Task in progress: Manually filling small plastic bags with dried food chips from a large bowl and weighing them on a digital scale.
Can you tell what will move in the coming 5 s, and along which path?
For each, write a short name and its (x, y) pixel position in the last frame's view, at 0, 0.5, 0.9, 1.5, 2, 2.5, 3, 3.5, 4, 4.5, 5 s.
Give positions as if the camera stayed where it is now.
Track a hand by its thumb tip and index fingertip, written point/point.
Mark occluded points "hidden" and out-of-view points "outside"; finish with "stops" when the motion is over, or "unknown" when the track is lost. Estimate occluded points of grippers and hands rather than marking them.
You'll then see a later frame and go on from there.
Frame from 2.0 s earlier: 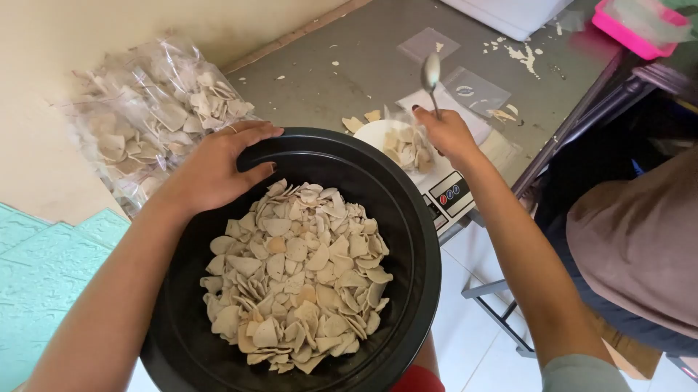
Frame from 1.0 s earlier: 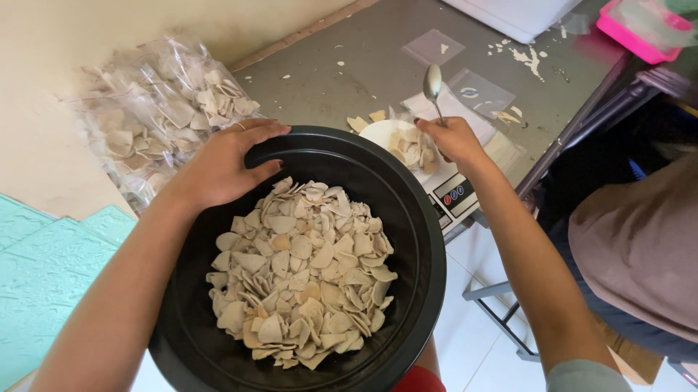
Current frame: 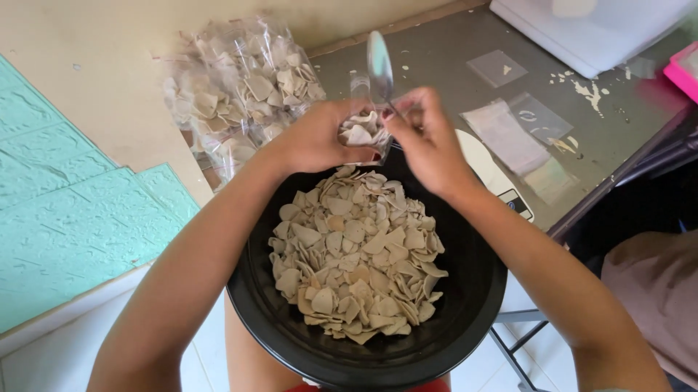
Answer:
metal spoon: (385, 93) (383, 217) (375, 262) (366, 260) (402, 177) (395, 150) (417, 81) (367, 177) (380, 244) (372, 268) (384, 210)
small clear plastic bag of chips: (363, 125) (360, 152) (361, 152) (366, 155) (358, 164) (363, 162) (363, 133) (358, 118) (357, 122) (358, 130) (364, 150)
left hand: (380, 162)/(381, 119) (352, 190)/(358, 151) (353, 189)/(356, 151) (355, 192)/(361, 149) (348, 200)/(358, 152) (357, 202)/(364, 146) (368, 165)/(374, 133) (363, 161)/(371, 119) (357, 168)/(364, 117) (359, 173)/(369, 126) (350, 199)/(367, 150)
right hand: (384, 115)/(395, 107) (385, 209)/(401, 198) (374, 261)/(385, 244) (359, 253)/(376, 246) (399, 143)/(435, 169) (404, 157)/(410, 150) (445, 104)/(447, 106) (390, 167)/(402, 172) (396, 224)/(405, 221) (377, 261)/(384, 251) (378, 181)/(410, 194)

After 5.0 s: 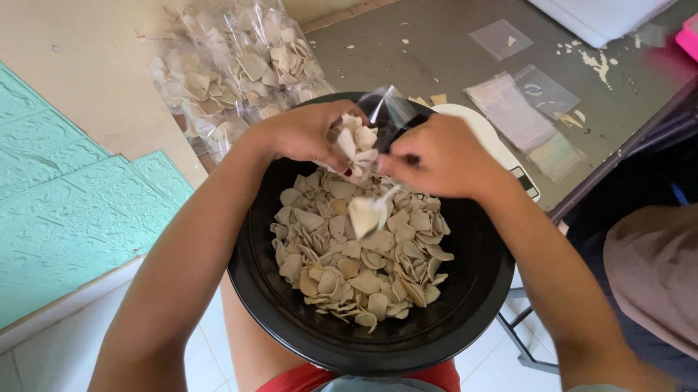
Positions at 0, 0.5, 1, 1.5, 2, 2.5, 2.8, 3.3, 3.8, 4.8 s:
metal spoon: (388, 196) (413, 110) (397, 72) (579, 7) (523, 60) (489, 85) (506, 86) (492, 93) (558, 9) (468, 38)
small clear plastic bag of chips: (365, 133) (365, 141) (375, 119) (463, 42) (494, 117) (471, 134) (470, 135) (472, 135) (479, 68) outside
large black bowl of chips: (370, 233) (370, 233) (370, 233) (363, 239) (359, 238) (357, 238) (355, 236) (356, 241) (366, 242) (365, 238)
left hand: (352, 186)/(368, 132) (351, 187)/(363, 135) (382, 162)/(390, 98) (352, 139)/(357, 90) (356, 132)/(356, 94) (353, 133)/(354, 95) (351, 130)/(355, 95) (352, 132)/(355, 97) (368, 131)/(358, 100) (338, 33)/(318, 21)
right hand: (382, 166)/(415, 178) (435, 96)/(458, 114) (388, 115)/(399, 105) (517, 29)/(510, 47) (508, 94)/(502, 109) (494, 108)/(488, 117) (507, 104)/(501, 109) (484, 120)/(482, 125) (523, 52)/(507, 69) (457, 88)/(443, 88)

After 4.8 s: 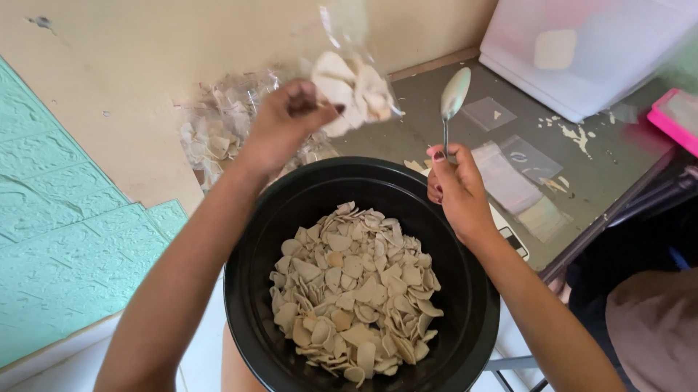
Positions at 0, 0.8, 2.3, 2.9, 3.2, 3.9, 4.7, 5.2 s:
metal spoon: (448, 118) (437, 119) (448, 126) (544, 189) (522, 203) (546, 194) (565, 181) (553, 188)
small clear plastic bag of chips: (349, 82) (225, 144) hidden hidden hidden hidden hidden hidden
small clear plastic bag: hidden hidden (551, 226) (541, 227) (548, 221) (538, 225) (562, 215) (546, 226)
large black bowl of chips: (361, 283) (361, 283) (355, 289) stops
left hand: (343, 113)/(327, 103) (226, 170)/(212, 166) (356, 204)/(356, 168) (346, 207)/(356, 169) (345, 204)/(356, 168) (343, 203)/(354, 167) (343, 204)/(355, 166) (347, 201)/(354, 161)
right hand: (441, 155)/(431, 155) (437, 160)/(427, 155) (457, 161)/(447, 167) (548, 206)/(548, 205) (531, 214)/(535, 214) (541, 217)/(545, 222) (569, 203)/(580, 199) (570, 218)/(569, 209)

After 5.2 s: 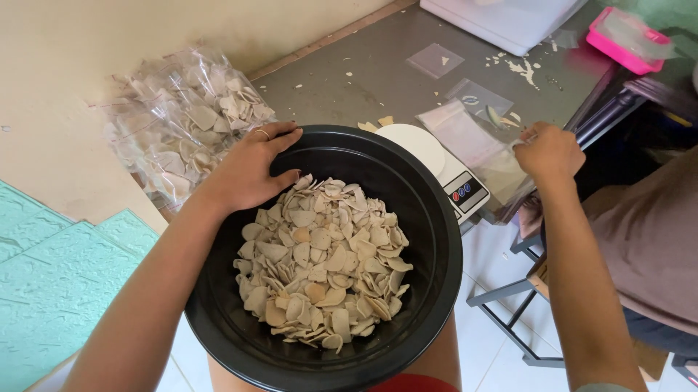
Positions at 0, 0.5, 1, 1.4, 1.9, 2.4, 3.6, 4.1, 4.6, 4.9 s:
metal spoon: (505, 123) (475, 92) (312, 198) (347, 136) (345, 145) (349, 175) (334, 171) (329, 178) stops
small clear plastic bag: (504, 161) (446, 79) (300, 153) (322, 155) (316, 137) (340, 147) (339, 160) (329, 162) (331, 177) (331, 176)
left hand: (300, 172)/(300, 129) (303, 162)/(301, 127) (273, 126)/(302, 122) (301, 160)/(298, 153) (286, 140)/(278, 134) (301, 170)/(322, 130) (316, 189)/(327, 167) (312, 194)/(324, 177) (317, 197)/(326, 187) (326, 202)/(318, 188)
right hand: (524, 149)/(523, 141) (480, 92)/(494, 75) (322, 178)/(331, 169) (353, 143)/(359, 126) (351, 152)/(359, 116) (361, 155)/(367, 134) (349, 163)/(351, 139) (339, 162)/(344, 156) (338, 163)/(339, 162) (343, 162)/(346, 166)

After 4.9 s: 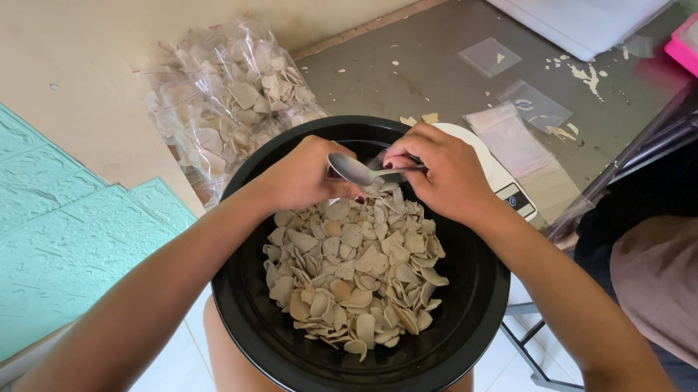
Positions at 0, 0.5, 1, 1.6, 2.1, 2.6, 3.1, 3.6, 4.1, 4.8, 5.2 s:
metal spoon: (374, 173) (432, 158) (373, 206) (378, 178) (369, 214) (364, 207) (410, 236) (387, 239) (398, 260) (410, 174) (406, 173)
small clear plastic bag: (376, 174) (372, 173) (366, 178) (373, 147) (355, 182) (342, 182) (353, 188) (352, 191) (351, 196) (347, 205) (343, 214)
left hand: (368, 201)/(360, 185) (361, 187)/(349, 173) (372, 192)/(377, 163) (350, 146)/(343, 136) (347, 191)/(369, 129) (343, 204)/(364, 158) (341, 201)/(347, 171) (344, 181)/(340, 180) (340, 190)/(335, 188) (339, 194)/(335, 194) (342, 200)/(341, 199)
right hand: (391, 160)/(393, 165) (403, 167)/(384, 177) (388, 186)/(373, 170) (391, 171)/(392, 123) (378, 200)/(358, 167) (370, 219)/(380, 192) (402, 218)/(419, 210) (395, 234)/(402, 224) (394, 277)/(399, 267) (424, 136)/(443, 156) (419, 145)/(439, 159)

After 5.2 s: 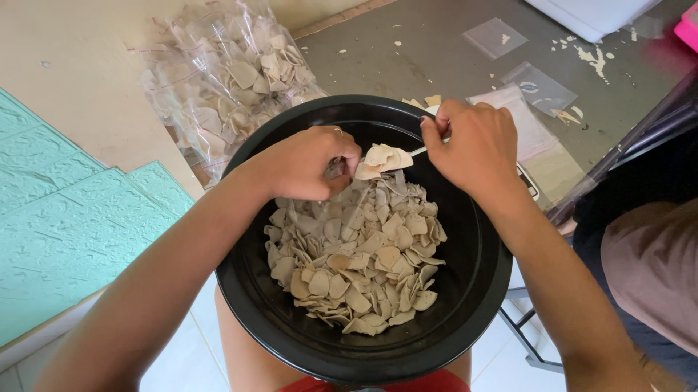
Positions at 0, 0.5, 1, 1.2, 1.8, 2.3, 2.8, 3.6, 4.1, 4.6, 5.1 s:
metal spoon: (411, 155) (392, 149) (401, 189) (384, 201) (379, 226) (391, 234) (390, 237) (419, 142) (395, 130) (400, 114) (413, 203)
small clear plastic bag: (347, 196) (356, 183) (352, 159) (351, 161) (351, 163) (353, 162) (358, 160) (354, 172) (349, 178) (352, 171) (349, 153)
left hand: (346, 181)/(345, 181) (353, 180)/(355, 179) (345, 159)/(342, 157) (345, 158)/(340, 157) (348, 162)/(348, 161) (354, 168)/(351, 166) (357, 170)/(358, 165) (354, 176)/(359, 174) (354, 165)/(360, 163) (350, 158)/(356, 151) (341, 153)/(344, 148)
right hand: (425, 126)/(445, 140) (404, 149)/(412, 136) (408, 163)/(432, 166) (397, 192)/(405, 185) (385, 223)/(394, 218) (389, 248)/(395, 241) (376, 227)/(396, 220) (435, 112)/(454, 129) (415, 134)/(426, 121) (419, 117)/(442, 109) (425, 192)/(434, 182)

